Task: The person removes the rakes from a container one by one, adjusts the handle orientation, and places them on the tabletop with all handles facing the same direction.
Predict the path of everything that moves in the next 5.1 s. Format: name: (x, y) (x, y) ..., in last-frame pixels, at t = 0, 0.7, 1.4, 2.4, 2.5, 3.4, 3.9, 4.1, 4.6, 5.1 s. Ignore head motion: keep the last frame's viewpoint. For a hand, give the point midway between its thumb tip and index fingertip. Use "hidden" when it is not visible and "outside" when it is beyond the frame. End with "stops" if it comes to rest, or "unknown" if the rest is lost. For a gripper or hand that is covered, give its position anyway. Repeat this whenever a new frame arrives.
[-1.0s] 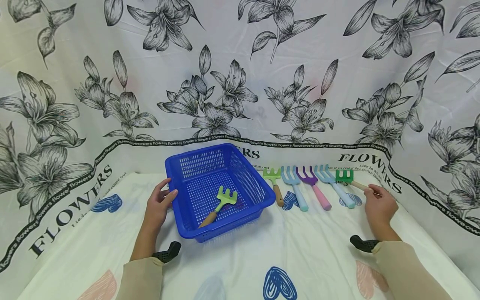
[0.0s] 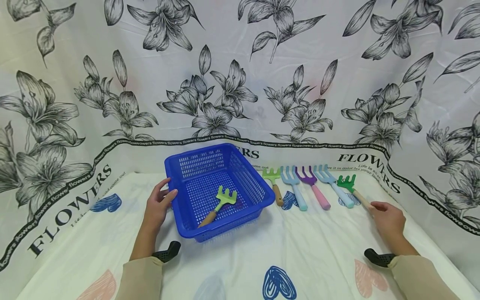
right hand: (369, 207) (369, 204) (332, 189) (280, 181) (275, 181) (238, 186) (219, 190) (212, 192) (197, 202) (197, 212)

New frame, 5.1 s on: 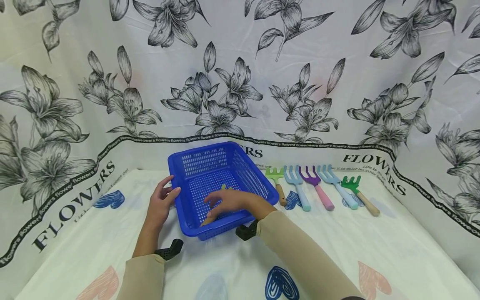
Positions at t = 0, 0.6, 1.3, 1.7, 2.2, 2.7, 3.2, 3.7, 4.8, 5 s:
light green rake with brown wooden handle: (221, 207) (223, 206) (224, 198) (224, 190) (225, 182) (232, 183) (238, 184) (250, 176) (289, 167) (298, 170)
right hand: (200, 211) (201, 216) (204, 207) (205, 201) (212, 187) (226, 180) (241, 174) (256, 167) (304, 163) (313, 167)

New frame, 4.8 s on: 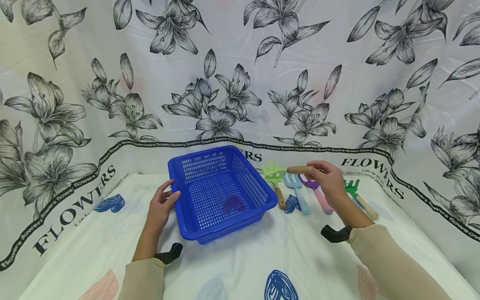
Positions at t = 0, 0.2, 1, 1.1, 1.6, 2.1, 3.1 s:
light green rake with brown wooden handle: (288, 170) (296, 173) (338, 180) (341, 180) (358, 188) (371, 193) hidden
right hand: (302, 166) (312, 170) (354, 182) (358, 183) (377, 189) (395, 195) unknown

